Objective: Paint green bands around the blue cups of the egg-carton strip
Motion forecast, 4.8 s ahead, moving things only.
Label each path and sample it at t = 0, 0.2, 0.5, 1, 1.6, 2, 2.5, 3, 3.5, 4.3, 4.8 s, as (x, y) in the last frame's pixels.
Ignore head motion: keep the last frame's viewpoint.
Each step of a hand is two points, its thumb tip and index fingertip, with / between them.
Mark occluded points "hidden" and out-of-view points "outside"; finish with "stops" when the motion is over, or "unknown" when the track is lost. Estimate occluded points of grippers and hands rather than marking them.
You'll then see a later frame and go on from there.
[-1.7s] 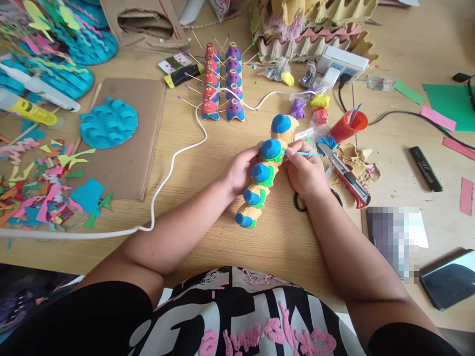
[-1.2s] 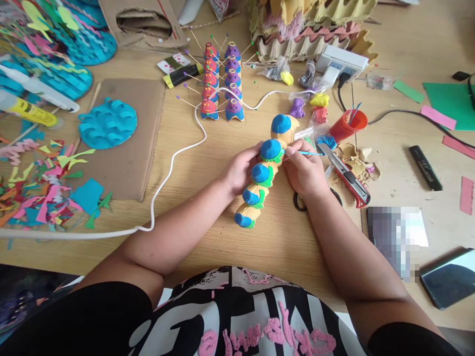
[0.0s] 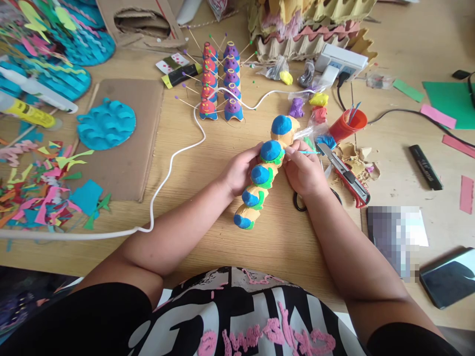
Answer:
right hand: (288, 145)/(291, 156) (287, 146)/(292, 155) (287, 145)/(292, 155) (289, 145)/(294, 156) (285, 148)/(289, 156) (283, 149)/(288, 155) (282, 149)/(289, 156) (280, 151)/(286, 156) (283, 151)/(288, 158) (274, 154)/(285, 159) (277, 153)/(286, 159)

